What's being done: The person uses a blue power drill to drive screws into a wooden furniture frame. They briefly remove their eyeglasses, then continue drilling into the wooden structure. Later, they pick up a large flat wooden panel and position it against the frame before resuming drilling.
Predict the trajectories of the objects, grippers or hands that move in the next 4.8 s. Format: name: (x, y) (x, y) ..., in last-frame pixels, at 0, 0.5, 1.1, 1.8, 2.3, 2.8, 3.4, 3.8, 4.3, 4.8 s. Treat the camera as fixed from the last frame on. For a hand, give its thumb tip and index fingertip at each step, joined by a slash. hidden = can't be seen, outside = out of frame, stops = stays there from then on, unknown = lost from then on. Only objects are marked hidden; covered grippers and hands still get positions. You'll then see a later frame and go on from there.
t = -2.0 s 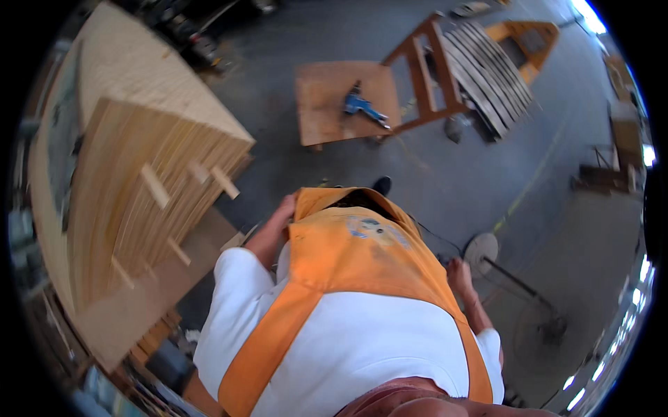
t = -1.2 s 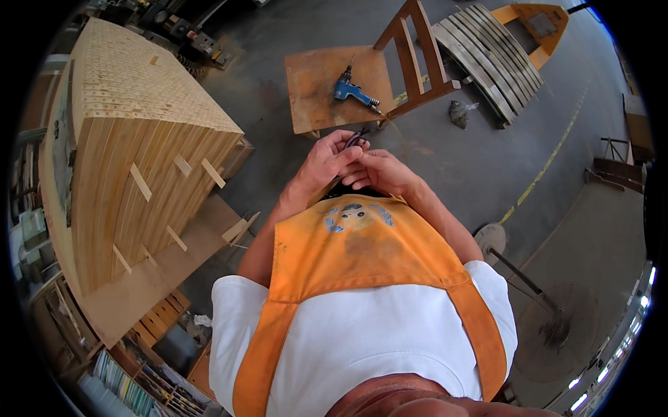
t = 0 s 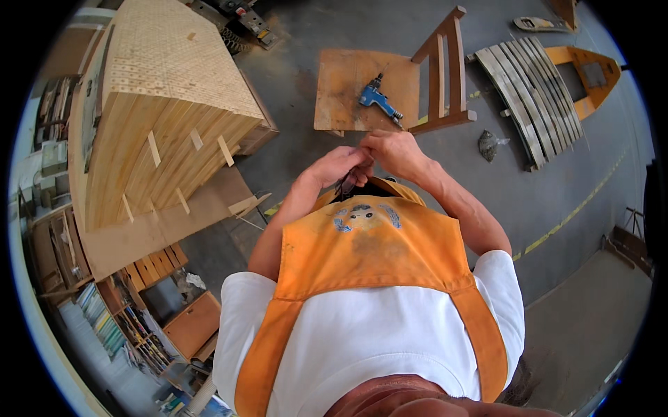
blue pneumatic drill: (374, 97) (374, 97) (374, 97) (374, 97) (374, 97) (374, 97) (374, 97) (375, 99) (358, 86) (567, 169)
black-framed eyeglasses: (348, 183) (368, 165) (381, 176) (390, 167) (457, 309) (545, 393) hidden hidden hidden hidden
left hand: (367, 148)/(371, 165) (353, 169)/(356, 163) (358, 171)/(361, 167) (371, 153)/(381, 154) outside outside (339, 157)/(341, 151) (338, 218)/(336, 217) (348, 188)/(347, 187) (479, 82)/(460, 80)
right hand: (374, 150)/(366, 146) (382, 161)/(386, 157) (404, 151)/(401, 140) (417, 128)/(412, 129) (580, 372)/(585, 380) (562, 399)/outside (399, 145)/(405, 134) (390, 119)/(393, 105) (372, 107)/(382, 92) (547, 163)/(552, 146)

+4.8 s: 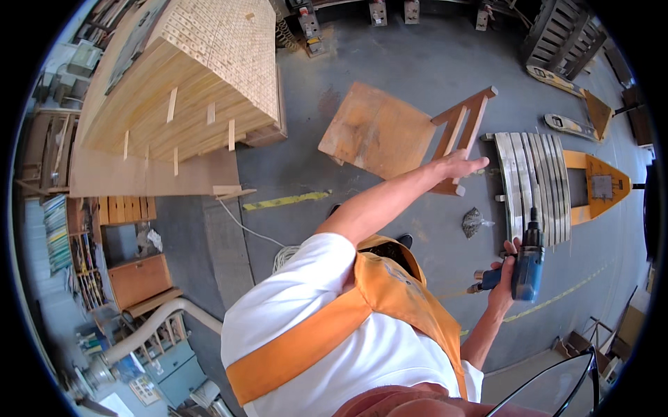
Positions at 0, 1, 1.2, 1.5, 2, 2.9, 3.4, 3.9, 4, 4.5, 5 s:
blue pneumatic drill: (525, 267) (437, 297) (418, 280) (353, 150) (283, 86) (325, 95) (367, 73) outside outside outside (345, 29)
wooden chair: (409, 138) (428, 181) (438, 185) (438, 185) (438, 185) (438, 185) (438, 185) hidden hidden hidden hidden
left hand: (480, 163)/(465, 155) (476, 239)/(468, 223) (425, 220)/(425, 219) (266, 209)/(267, 214) (244, 249)/(247, 248) (243, 253)/(245, 257) (250, 191)/(250, 197) (291, 168)/(291, 175) (295, 163)/(299, 169) (291, 120)/(298, 122) (315, 94)/(320, 101)
right hand: (511, 255)/(522, 242) (429, 303)/(432, 300) (410, 284)/(412, 283) (348, 160)/(357, 150) (278, 97)/(289, 88) (318, 88)/(325, 92) (362, 70)/(365, 76) (374, 8)/(371, 6) outside outside (336, 33)/(336, 37)

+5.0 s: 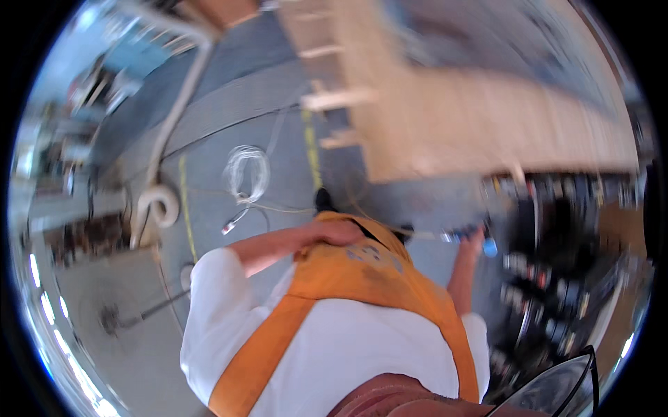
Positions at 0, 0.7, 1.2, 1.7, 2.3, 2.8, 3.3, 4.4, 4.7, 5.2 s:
blue pneumatic drill: (483, 241) (457, 250) (442, 247) (443, 264) (454, 284) (442, 272) (418, 249) (395, 260) (399, 244) (400, 238)
handful of screws: hidden hidden hidden (358, 290) (357, 291) (383, 246) (384, 205) (383, 213) (385, 199) (385, 194)
left hand: (358, 242)/(359, 240) (372, 271)/(376, 268) (378, 277)/(383, 271) (369, 289)/(365, 293) (369, 290)/(366, 295) (394, 241)/(397, 243) (394, 197)/(398, 197) (393, 208)/(393, 211) (396, 193)/(399, 194) (393, 189)/(397, 188)
right hand: (481, 228)/(478, 223) (455, 242)/(453, 241) (439, 241)/(438, 239) (443, 258)/(441, 254) (446, 277)/(454, 273) (430, 265)/(439, 258) (407, 247)/(411, 241) (383, 260)/(389, 253) (389, 241)/(391, 235) (389, 234)/(391, 229)

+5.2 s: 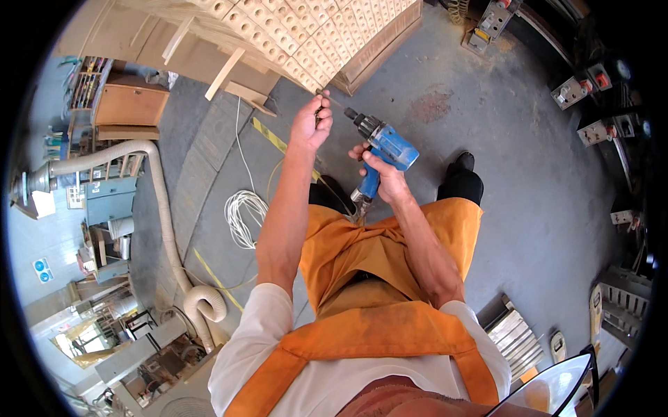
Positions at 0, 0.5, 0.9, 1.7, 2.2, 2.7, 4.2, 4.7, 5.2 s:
blue pneumatic drill: (387, 145) (389, 140) (388, 142) (394, 141) (431, 161) (433, 153) (350, 98) (368, 70) (364, 81)
left hand: (320, 97)/(326, 93) (292, 91)/(297, 91) (306, 88)/(312, 91) (308, 95)/(316, 97) (258, 71)/(256, 68) (255, 53)/(258, 53) (298, 181)/(305, 182) stops
right hand: (367, 152)/(365, 144) (368, 150)/(367, 142) (371, 149)/(370, 142) (377, 149)/(374, 138) (418, 164)/(415, 157) (417, 155)/(420, 152) (349, 115)/(358, 114) (367, 89)/(376, 92) (362, 97)/(373, 101)

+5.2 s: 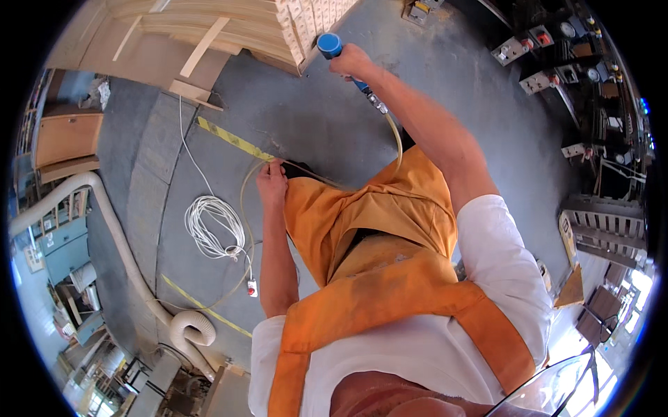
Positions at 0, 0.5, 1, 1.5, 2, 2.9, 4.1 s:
blue pneumatic drill: (333, 50) (394, 117) (405, 105) (408, 96) (405, 93) (409, 108) (401, 100)
left hand: (275, 159)/(283, 164) (303, 120)/(301, 123) (306, 83)/(298, 83) (308, 82)/(304, 85) (349, 97)/(354, 100) (336, 152)/(346, 147) (174, 123)/(178, 122)
right hand: (333, 65)/(342, 68) (380, 121)/(380, 123) (394, 107)/(395, 104) (398, 95)/(397, 95) (393, 97)/(395, 96) (390, 119)/(394, 107) (404, 118)/(412, 117)

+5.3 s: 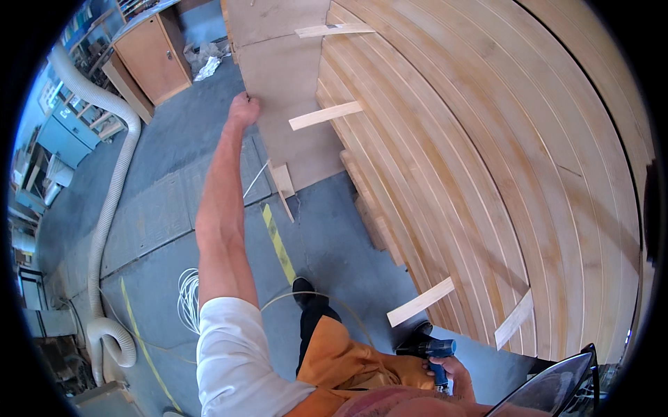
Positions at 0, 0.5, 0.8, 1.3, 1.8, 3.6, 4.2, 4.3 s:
blue pneumatic drill: (436, 349) (438, 358) (479, 370) (455, 389) (461, 382) (443, 365) stops
handful of screws: hidden hidden hidden (417, 336) hidden hidden (403, 310) (398, 314)
left hand: (255, 98)/(253, 97) (278, 149)/(281, 156) (343, 325)/(347, 323) (431, 326)/(429, 326) (432, 323)/(431, 321) (419, 300)/(416, 305) (416, 299)/(415, 301) (413, 302)/(414, 303)
right hand: (431, 360)/(429, 355) (432, 366)/(431, 363) (472, 371)/(467, 366) (443, 393)/(445, 382) (449, 389)/(456, 375) (428, 371)/(428, 366) (430, 368)/(432, 355) (431, 367)/(432, 355)

